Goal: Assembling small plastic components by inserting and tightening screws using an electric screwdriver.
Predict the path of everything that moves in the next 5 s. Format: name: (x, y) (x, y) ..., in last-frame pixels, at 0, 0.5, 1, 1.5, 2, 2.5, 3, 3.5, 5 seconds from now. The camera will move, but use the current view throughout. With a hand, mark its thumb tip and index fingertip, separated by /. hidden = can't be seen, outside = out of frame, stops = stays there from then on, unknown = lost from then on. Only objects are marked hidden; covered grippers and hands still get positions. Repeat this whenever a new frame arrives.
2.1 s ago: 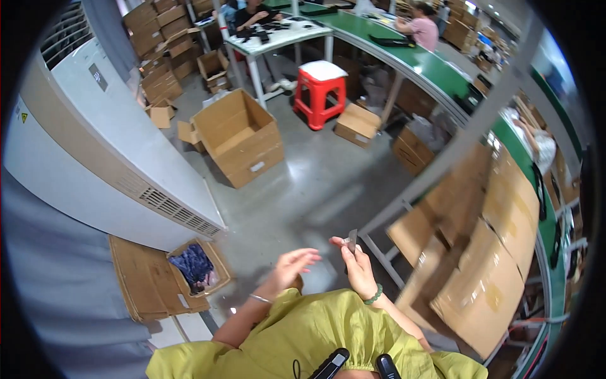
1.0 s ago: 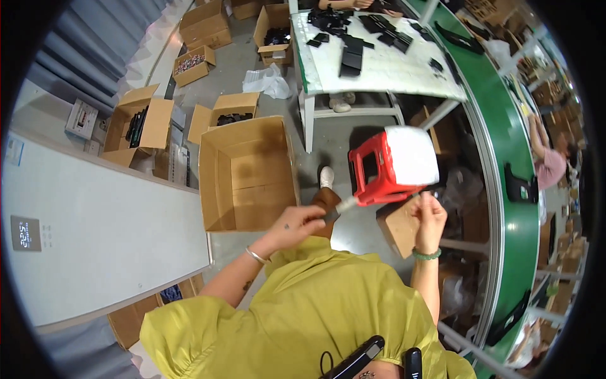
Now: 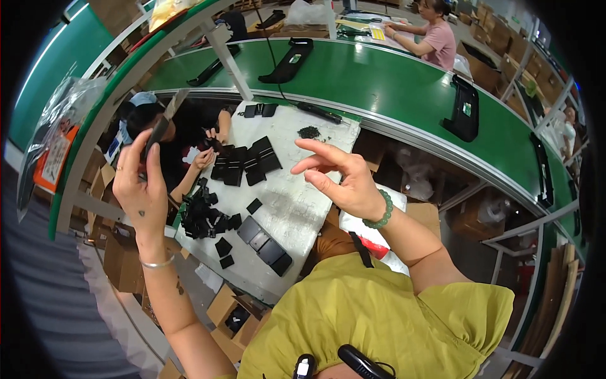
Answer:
small knife with dark handle: (166, 118) (127, 55) hidden hidden hidden hidden hidden hidden hidden
black electric screwdriver: (319, 112) (319, 112) (319, 112) (318, 116) (318, 117) (323, 97) (316, 103) (321, 98) (308, 125)
black plastic panel: (266, 154) (266, 154) (266, 154) (266, 154) (280, 162) (303, 181) (301, 171) (295, 177) (295, 177)
left hand: (153, 143)/(149, 130) (127, 50)/(124, 36) (158, 92)/(155, 81) (269, 202)/(264, 203) (291, 177)/(269, 168) (307, 202)/(293, 184) (309, 184)/(290, 174) (315, 142)/(311, 138) (300, 164)/(297, 160)
right hand: (308, 179)/(298, 143) (337, 156)/(331, 139) (294, 98)/(296, 88) (307, 118)/(302, 105) (315, 120)/(308, 108) (329, 93)/(312, 85) (311, 106)/(308, 100) (317, 96)/(311, 88) (308, 123)/(297, 108)

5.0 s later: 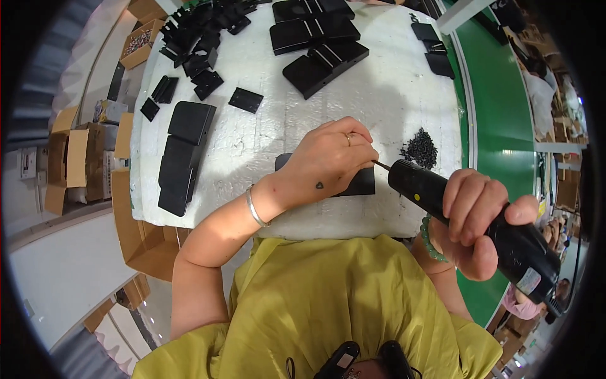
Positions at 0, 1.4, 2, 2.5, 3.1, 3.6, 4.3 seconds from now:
black electric screwdriver: (469, 223) (469, 202) (463, 205) (451, 218) (421, 210) (406, 203) (490, 203)
small black plastic clip: (245, 99) (323, 168) (328, 175) (325, 174) (322, 174) (323, 175) (334, 175)
left hand: (367, 167)/(373, 161) (324, 166)/(327, 152) (327, 176)/(335, 161) (326, 182)/(317, 148) (334, 185)/(328, 163) (336, 183)/(327, 163) (332, 182)/(336, 156)
right hand: (482, 255)/(525, 214) (479, 215)/(511, 171) (477, 218)/(505, 175) (436, 228)/(470, 180) (383, 218)/(412, 168) (328, 201)/(366, 169) (493, 200)/(511, 174)

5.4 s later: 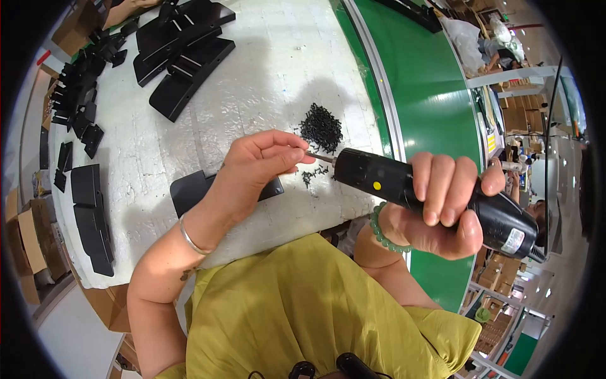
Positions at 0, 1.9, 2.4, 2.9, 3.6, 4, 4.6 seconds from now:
black electric screwdriver: (436, 197) (224, 282) (347, 207) (342, 152) (298, 171) (307, 205) (326, 206)
black plastic panel: (213, 189) (233, 187) (183, 136) (250, 178) (80, 251) (71, 238) (71, 238)
black plastic panel: (190, 77) (190, 77) (190, 77) (190, 77) (190, 77) (190, 77) (205, 99)
small black plastic clip: hidden (233, 183) (172, 149) (186, 215) hidden hidden hidden
left hand: (299, 150)/(306, 145) (238, 190)/(224, 168) (182, 161)/(181, 133) (162, 198)/(189, 179) (73, 260)/(68, 248) (178, 119)/(156, 79) (196, 139)/(177, 87)
right hand: (471, 227)/(499, 183) (210, 299)/(219, 272) (353, 227)/(385, 85) (303, 201)/(303, 114) (259, 190)/(264, 134) (252, 222)/(252, 171) (276, 221)/(284, 170)

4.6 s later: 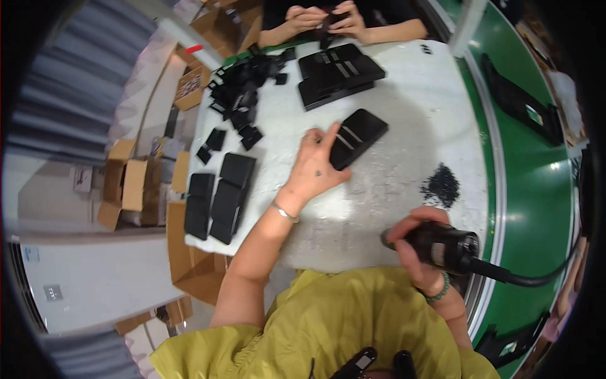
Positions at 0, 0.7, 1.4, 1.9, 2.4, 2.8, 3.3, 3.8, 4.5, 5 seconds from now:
black electric screwdriver: (431, 244) (432, 248) (439, 244) (441, 253) (445, 252) (496, 267) (485, 228) (487, 260) (465, 276) (419, 252)
black plastic panel: (356, 139) (348, 186) (348, 186) (354, 190) (356, 189) (367, 198) (374, 228) (372, 228) (372, 228) (365, 226)
small black plastic clip: (216, 139) (214, 140) (290, 155) (347, 188) (350, 187) (350, 193) (357, 224) hidden hidden (364, 224)
left hand: (342, 169)/(334, 123) (226, 135)/(219, 122) (290, 157)/(292, 130) (346, 185)/(356, 172) (343, 175)/(341, 148) (357, 203)/(356, 179) (363, 233)/(371, 201) (407, 225)/(414, 215) (397, 237)/(400, 222) (368, 232)/(365, 210)
right hand: (393, 247)/(411, 211) (411, 245)/(428, 215) (406, 243)/(426, 210) (408, 248)/(428, 217) (410, 251)/(431, 218) (499, 272)/(521, 242) (477, 217)/(491, 196) (494, 278)/(525, 239) (459, 308)/(499, 280) (403, 265)/(427, 230)

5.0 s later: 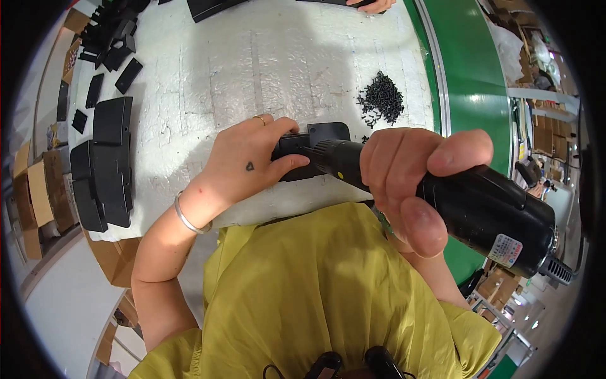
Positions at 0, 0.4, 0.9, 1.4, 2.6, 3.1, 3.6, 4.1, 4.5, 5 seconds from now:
black electric screwdriver: (436, 194) (402, 199) (383, 204) (495, 161) (499, 225) (434, 235) (376, 249) (365, 256) (438, 227) (418, 124)
black plastic panel: (298, 153) (296, 158) (295, 157) (304, 145) (276, 146) (302, 147) (292, 147) (292, 147) (282, 109) (305, 135)
small black plastic clip: (294, 150) (294, 149) (297, 148) (283, 144) hidden (294, 143) (291, 141) (294, 141) (273, 106) hidden
left hand: (300, 161)/(291, 132) (306, 158)/(300, 134) (305, 156)/(301, 135) (292, 153)/(288, 115) (372, 156)/(373, 151) (300, 136)/(289, 83) (302, 149)/(283, 123) (305, 150)/(286, 124) (286, 115)/(272, 89) (268, 123)/(292, 96)
right hand: (405, 216)/(449, 156) (358, 216)/(407, 163) (318, 202)/(355, 165) (492, 145)/(503, 125) (503, 257)/(532, 234) (406, 254)/(452, 222) (340, 259)/(375, 233) (312, 254)/(344, 234) (438, 256)/(483, 185) (361, 160)/(380, 84)

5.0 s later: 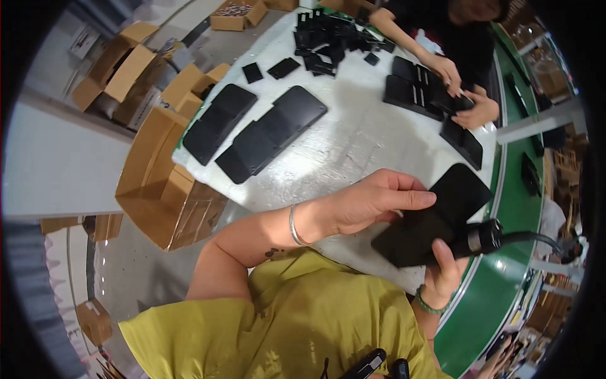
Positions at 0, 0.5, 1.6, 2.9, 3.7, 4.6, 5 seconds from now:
black electric screwdriver: (469, 242) (433, 228) (448, 226) (483, 281) (488, 286) (503, 287) (507, 288)
black plastic panel: (433, 216) (349, 135) (278, 124) hidden hidden hidden hidden
black plastic panel: (462, 140) (462, 140) (462, 140) (464, 151) (456, 159) (391, 235) (391, 235)
left hand: (427, 201)/(431, 195) (311, 178)/(313, 167) (271, 165)/(253, 114) (450, 162)/(464, 137) (442, 163)/(455, 135) (440, 244)/(452, 240) (447, 244)/(452, 233)
right hand: (433, 248)/(459, 213) (426, 229)/(433, 185) (448, 215)/(455, 189) (480, 269)/(487, 258) (488, 275)/(499, 265) (506, 284)/(522, 269) (512, 292)/(529, 279)

